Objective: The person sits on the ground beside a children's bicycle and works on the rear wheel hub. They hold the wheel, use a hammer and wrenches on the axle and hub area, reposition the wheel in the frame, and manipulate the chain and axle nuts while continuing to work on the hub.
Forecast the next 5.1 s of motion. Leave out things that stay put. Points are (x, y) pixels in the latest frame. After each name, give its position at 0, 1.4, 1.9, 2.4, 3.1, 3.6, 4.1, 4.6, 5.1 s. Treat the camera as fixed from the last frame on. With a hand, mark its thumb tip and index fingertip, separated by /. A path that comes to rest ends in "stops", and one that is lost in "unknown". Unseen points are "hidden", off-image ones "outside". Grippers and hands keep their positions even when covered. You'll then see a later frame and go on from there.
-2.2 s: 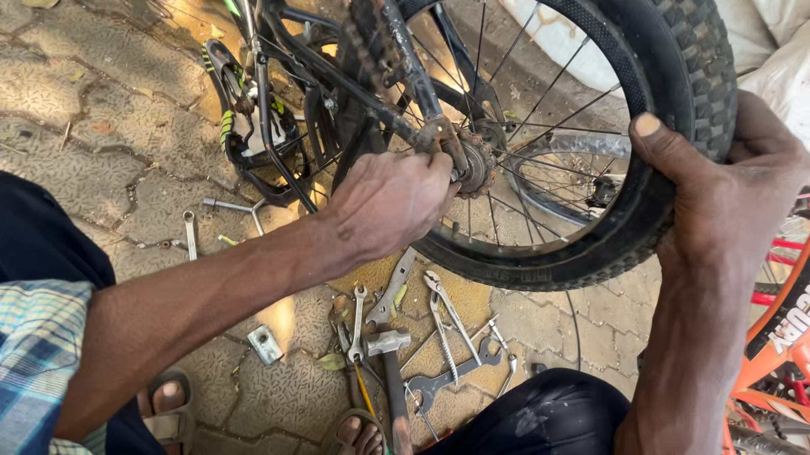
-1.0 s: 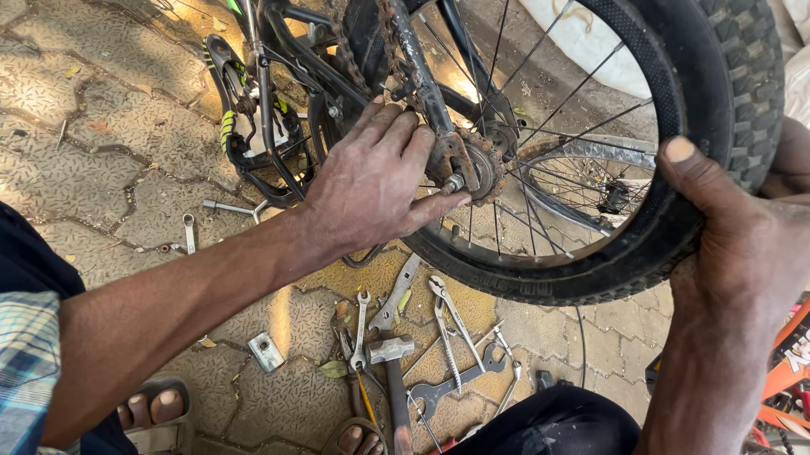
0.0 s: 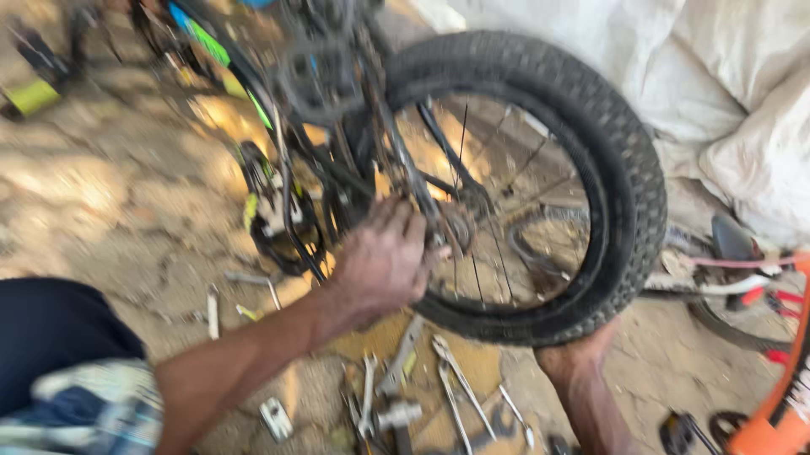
black knobby bicycle wheel: (494, 196) (487, 200) (483, 204) (492, 209) (473, 190) stops
black, blue and green children's bicycle: (297, 107) (286, 59) (283, 50) (268, 48) (232, 50) stops
rusty bicycle chain: (377, 126) (377, 126) (377, 126) (377, 126) (395, 98) (430, 67) (428, 38) (430, 34) (429, 77)
black bicycle pedal and crank: (319, 78) (319, 78) (319, 78) (319, 78) (319, 78) (268, 66) (202, 41) stops
left hand: (442, 249)/(413, 217) (423, 243)/(392, 238) (420, 259)/(395, 221) (425, 259)/(400, 220) (362, 172)/(359, 132) (311, 92)/(300, 77) outside outside outside
right hand: (621, 288)/(576, 266) (607, 241)/(617, 209) (606, 233)/(632, 213) (596, 237)/(634, 228) (386, 55)/(382, 35) outside outside outside outside

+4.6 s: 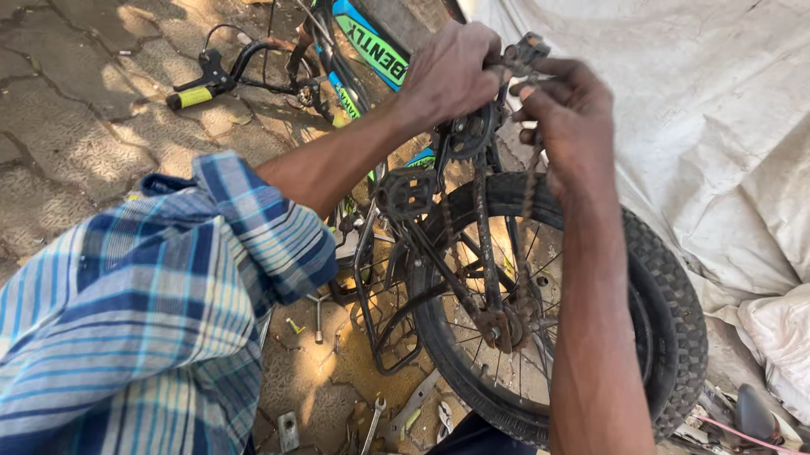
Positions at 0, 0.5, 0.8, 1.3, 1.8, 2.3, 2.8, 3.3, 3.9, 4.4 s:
rusty bicycle chain: (534, 164) (521, 193) (517, 193) (519, 201) (515, 204) (514, 207) (476, 224) (469, 235) (462, 239) (463, 225)
black bicycle pedal and crank: (408, 193) (408, 193) (408, 193) (408, 193) (408, 193) (487, 134) (472, 134) (456, 154) (471, 142) (472, 152)
left hand: (496, 73)/(486, 67) (483, 68)/(477, 69) (466, 70)/(459, 69) (480, 62)/(457, 74) (460, 54)/(452, 78) (439, 60)/(433, 108) (436, 83)/(425, 100) (465, 191)/(431, 160) (448, 193)/(438, 197) (448, 169)/(453, 177)
right hand: (523, 94)/(534, 69) (519, 110)/(523, 96) (508, 93)/(510, 85) (490, 86)/(498, 64) (488, 106)/(491, 69) (510, 112)/(500, 88) (467, 173)/(477, 98) (472, 164)/(473, 112) (483, 146)/(479, 101) (481, 157)/(478, 112)

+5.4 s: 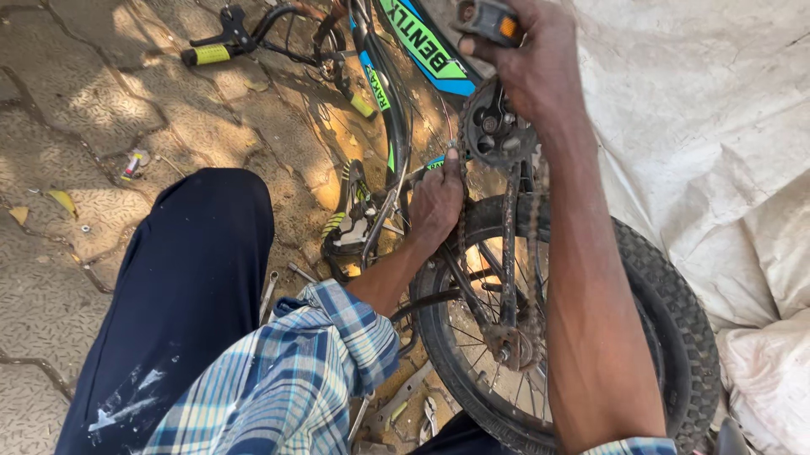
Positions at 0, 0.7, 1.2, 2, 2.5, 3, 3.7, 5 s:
black knobby bicycle wheel: (544, 331) (560, 340) (559, 339) (567, 343) (561, 350) stops
black, blue and green children's bicycle: (418, 158) (432, 159) (432, 161) (442, 191) (435, 194) (428, 196) (431, 193) hidden
rusty bicycle chain: (535, 221) (524, 218) (517, 218) (526, 227) stops
left hand: (455, 135)/(457, 183) (476, 159)/(467, 186) (459, 161)/(463, 185) (512, 191)/(496, 194) unknown
right hand: (460, 44)/outside (700, 394)/(715, 398) (684, 380)/(715, 388) (683, 395)/(706, 393) (572, 416)/(600, 405) (495, 391)/(504, 364) (493, 367)/(493, 346) (543, 313)/(531, 312)

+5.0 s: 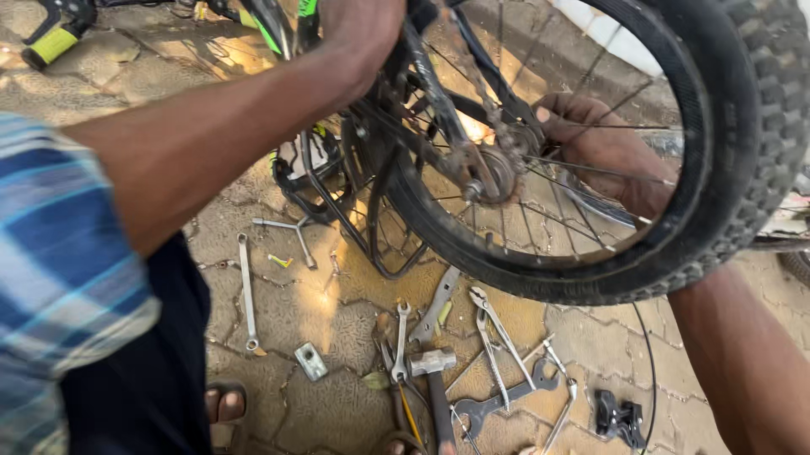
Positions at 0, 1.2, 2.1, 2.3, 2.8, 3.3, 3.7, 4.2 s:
right hand: (537, 113)/(524, 123) (543, 136)/(526, 115) (542, 132)/(522, 117) (540, 130)/(522, 111) (545, 155)/(519, 126) (550, 127)/(532, 112) (552, 147)/(527, 119) (556, 122)/(535, 105)

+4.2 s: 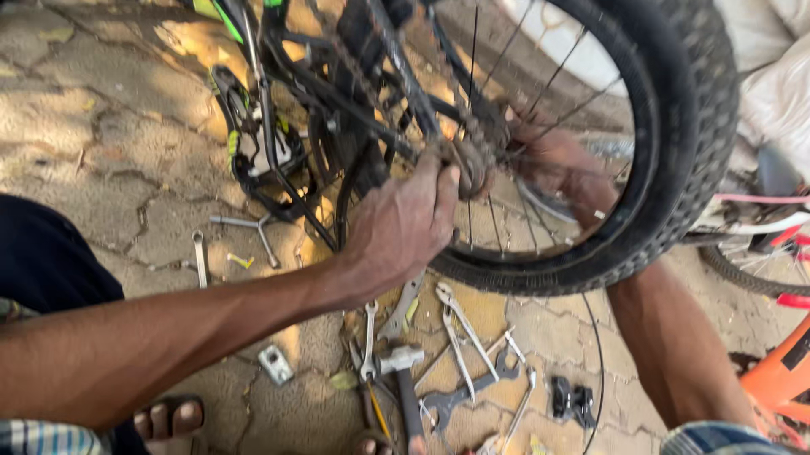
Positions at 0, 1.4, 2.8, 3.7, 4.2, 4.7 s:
left hand: (448, 173)/(439, 165) (450, 176)/(440, 162) (436, 172)/(429, 150) (391, 203)/(389, 193) unknown
right hand: (514, 125)/(495, 108) (516, 129)/(495, 113) (503, 126)/(491, 126) (483, 377)/(481, 380) (506, 410)/(503, 405) (502, 356)/(498, 352)

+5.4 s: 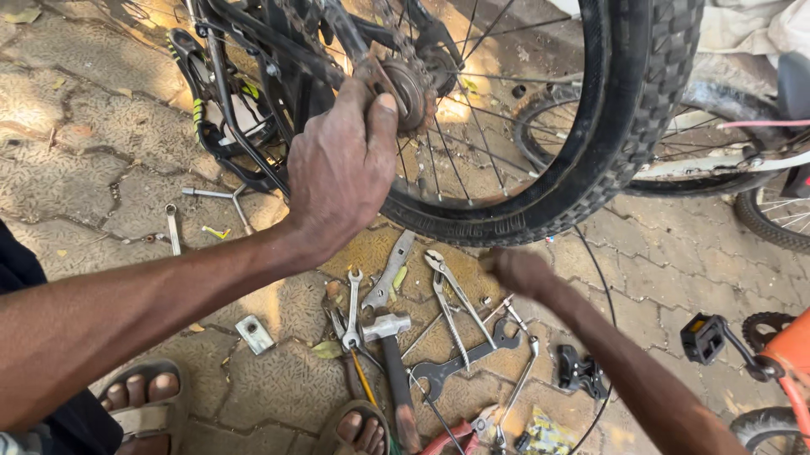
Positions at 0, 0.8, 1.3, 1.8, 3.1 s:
left hand: (377, 102)/(373, 100) (381, 100)/(384, 105) (390, 92)/(402, 125) (392, 93)/(394, 78) (351, 171)/(347, 202)
right hand: (481, 262)/(475, 254) (481, 75)/(465, 57) (476, 84)/(474, 48) (467, 238)/(464, 231) (476, 340)/(475, 327)

